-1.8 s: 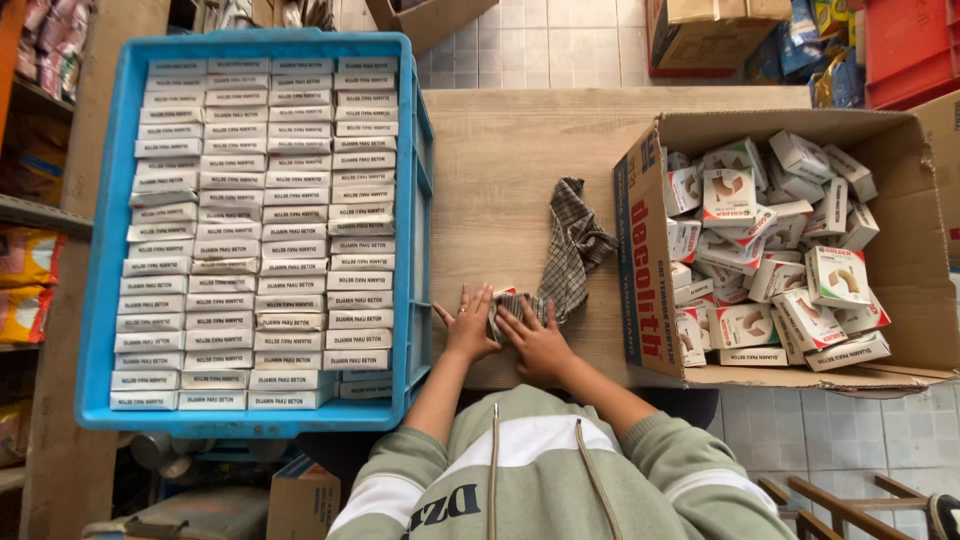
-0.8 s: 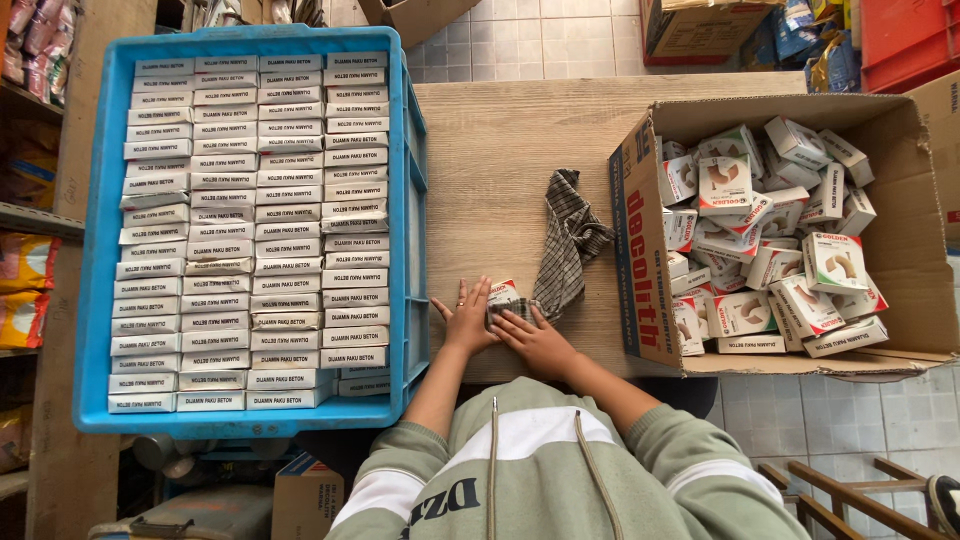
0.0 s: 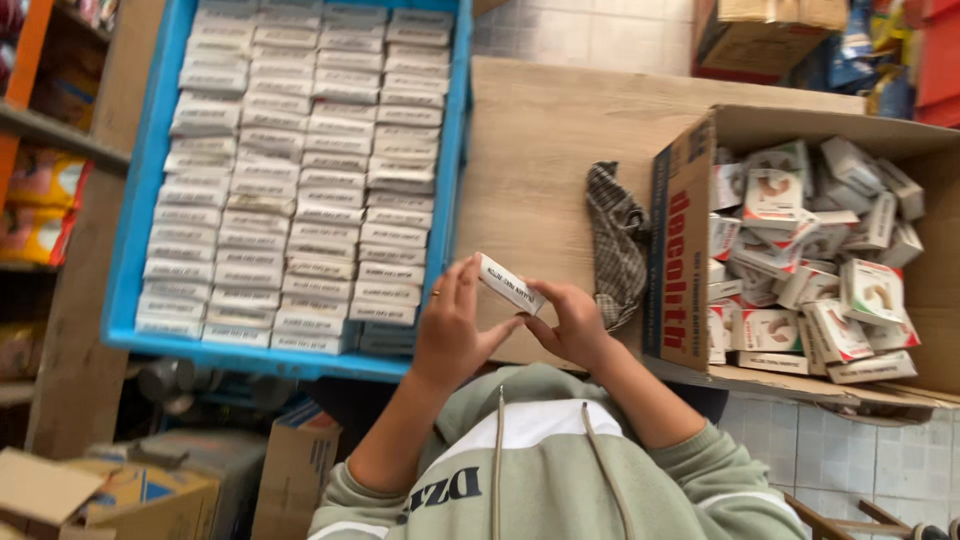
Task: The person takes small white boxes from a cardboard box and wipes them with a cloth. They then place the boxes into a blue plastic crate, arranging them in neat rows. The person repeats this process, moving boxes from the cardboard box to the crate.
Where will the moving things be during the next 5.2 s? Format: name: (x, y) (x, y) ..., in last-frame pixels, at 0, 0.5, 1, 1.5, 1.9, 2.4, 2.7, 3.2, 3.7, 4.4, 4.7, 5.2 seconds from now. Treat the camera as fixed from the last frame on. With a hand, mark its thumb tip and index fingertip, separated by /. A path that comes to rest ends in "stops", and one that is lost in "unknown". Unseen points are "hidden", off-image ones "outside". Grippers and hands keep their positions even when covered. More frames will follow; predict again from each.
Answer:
small white box: (509, 285) (370, 322) stops
small white box: (726, 289) (726, 289) (726, 289) (726, 289) (726, 289) (726, 289) (724, 299) (801, 302) (823, 311) (537, 292) (545, 302) (544, 298)
left hand: (520, 322)/(478, 254) (365, 339)/(343, 321) (365, 326)/(363, 320) (482, 318)/(478, 291) (692, 333)/(714, 321) (683, 285)/(684, 276) (672, 285)/(691, 277) (736, 307)/(778, 289) (770, 325)/(809, 285) (535, 331)/(505, 287) (521, 330)/(539, 268) (523, 328)/(537, 273)
right hand: (520, 317)/(529, 279) (400, 340)/(388, 324) (400, 326)/(411, 330) (477, 333)/(483, 329) (723, 328)/(745, 308) (743, 332)/(756, 315) (746, 339)/(759, 316) (751, 334)/(803, 295) (781, 332)/(812, 287) (572, 331)/(554, 307) (572, 330)/(553, 298) (554, 344)/(532, 311)

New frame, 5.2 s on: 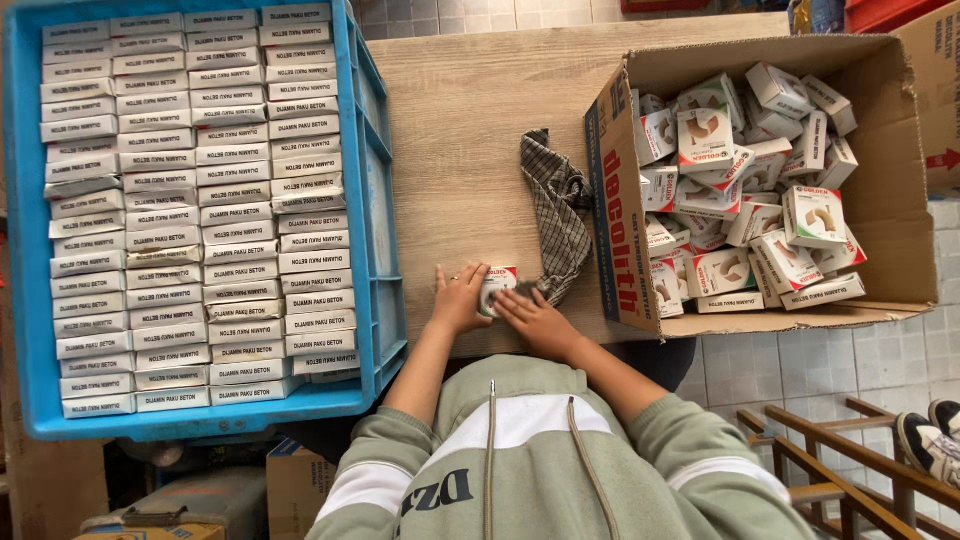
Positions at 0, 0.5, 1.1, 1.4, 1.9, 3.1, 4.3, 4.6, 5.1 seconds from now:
right hand: (521, 331)/(491, 304) (516, 325)/(487, 311) (528, 305)/(495, 290) (515, 323)/(486, 313) (521, 323)/(486, 309) (516, 307)/(486, 283) (530, 318)/(490, 299) (519, 306)/(485, 275) (511, 303)/(482, 272)

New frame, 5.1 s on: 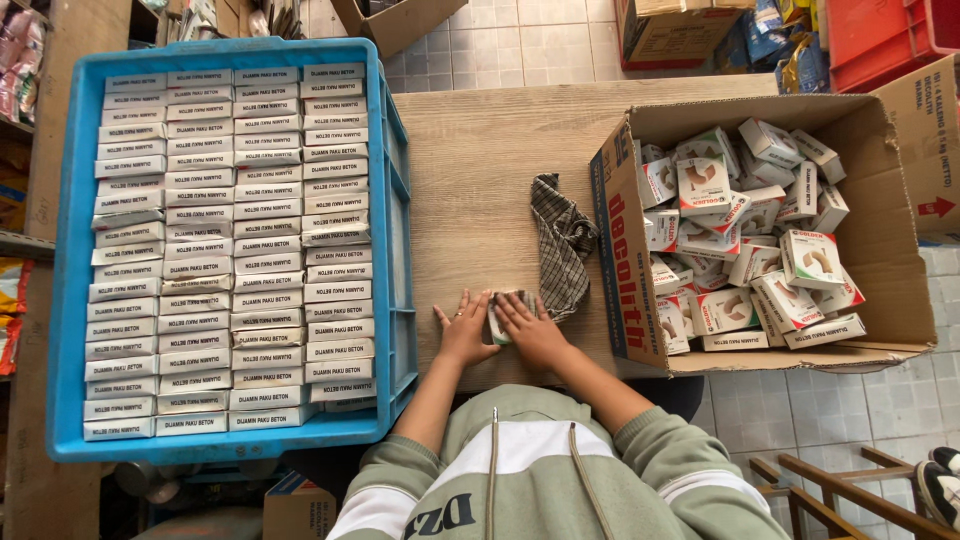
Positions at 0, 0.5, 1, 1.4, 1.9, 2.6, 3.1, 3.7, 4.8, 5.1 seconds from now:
left hand: (497, 351)/(489, 292) (497, 351)/(489, 290) (497, 348)/(490, 289) (498, 349)/(490, 289) (498, 349)/(489, 290) (495, 349)/(489, 288) (495, 348)/(487, 288) (505, 348)/(486, 289) (508, 341)/(504, 277) (511, 340)/(508, 277)
right hand: (520, 339)/(493, 308) (528, 339)/(500, 307) (519, 337)/(495, 310) (532, 331)/(500, 302) (524, 333)/(497, 302) (520, 356)/(489, 337) (510, 352)/(481, 334) (541, 332)/(518, 308) (531, 327)/(500, 305) (532, 320)/(502, 294)

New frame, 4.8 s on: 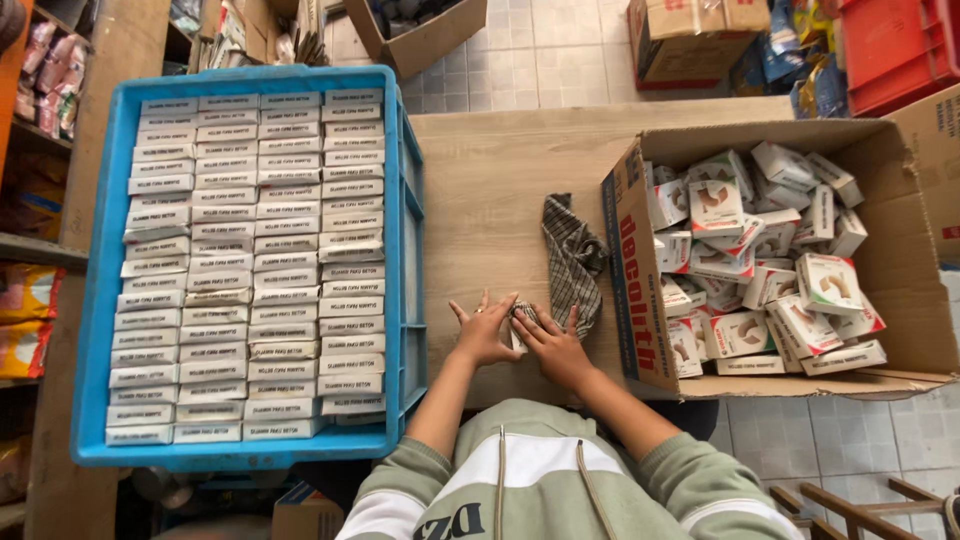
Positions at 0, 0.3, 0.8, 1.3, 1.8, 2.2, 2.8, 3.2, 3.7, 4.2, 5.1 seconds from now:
left hand: (519, 359)/(516, 295) (522, 357)/(519, 295) (528, 363)/(526, 291) (519, 364)/(514, 298) (510, 366)/(507, 301) (508, 363)/(503, 304) stops
right hand: (541, 345)/(511, 322) (543, 337)/(514, 312) (570, 364)/(546, 345) (544, 361)/(519, 335) (551, 380)/(517, 341) (536, 370)/(511, 328) (532, 376)/(511, 330) (512, 357)/(506, 316) (507, 361)/(500, 326) (506, 368)/(495, 337) (501, 356)/(493, 323)

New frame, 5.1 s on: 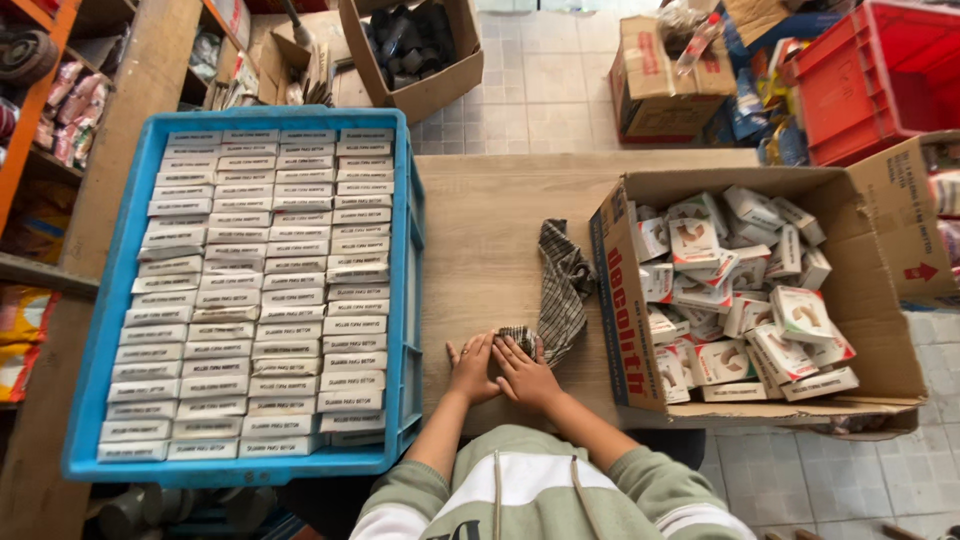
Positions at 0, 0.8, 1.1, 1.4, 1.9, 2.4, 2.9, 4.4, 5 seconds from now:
small white box: (502, 351) (522, 347) (522, 339) (517, 340) (503, 355) (502, 355) (495, 341) (313, 443) (316, 440)
left hand: (503, 385)/(495, 330) (523, 380)/(526, 325) (521, 381)/(528, 325) (518, 382)/(522, 322) (509, 384)/(491, 326) (499, 389)/(494, 332) (517, 373)/(475, 326) (333, 431)/(313, 387) (341, 420)/(320, 362)
right hand: (496, 378)/(489, 346) (519, 364)/(509, 338) (532, 391)/(516, 366) (522, 383)/(505, 358) (538, 367)/(523, 354) (506, 420)/(496, 379) (525, 362)/(530, 324) (363, 450)/(358, 435) (361, 440)/(350, 412)

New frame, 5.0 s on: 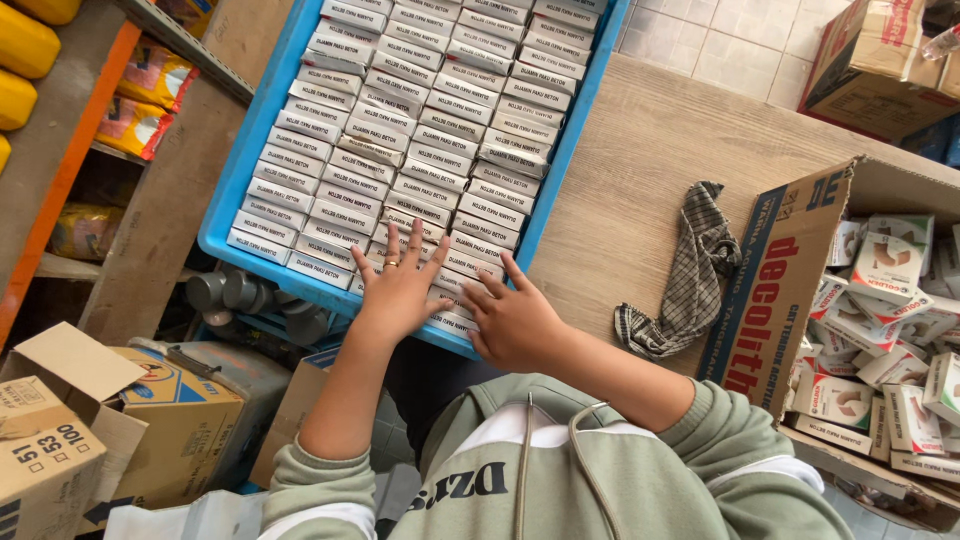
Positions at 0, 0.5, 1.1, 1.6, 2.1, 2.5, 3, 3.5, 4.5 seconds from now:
left hand: (450, 304)/(447, 241) (489, 323)/(485, 233) (508, 270)/(504, 209) (515, 155)/(509, 113) (450, 285)/(481, 201) (420, 320)/(455, 241) (422, 304)/(450, 236) (421, 315)/(467, 238) (449, 336)/(487, 260)
right hand: (469, 332)/(464, 300) (488, 297)/(483, 269) (503, 207)/(501, 182) (526, 172)/(521, 113) (486, 265)/(474, 188) (469, 337)/(446, 261) (469, 341)/(436, 265) (467, 318)/(442, 261) (464, 324)/(440, 268)

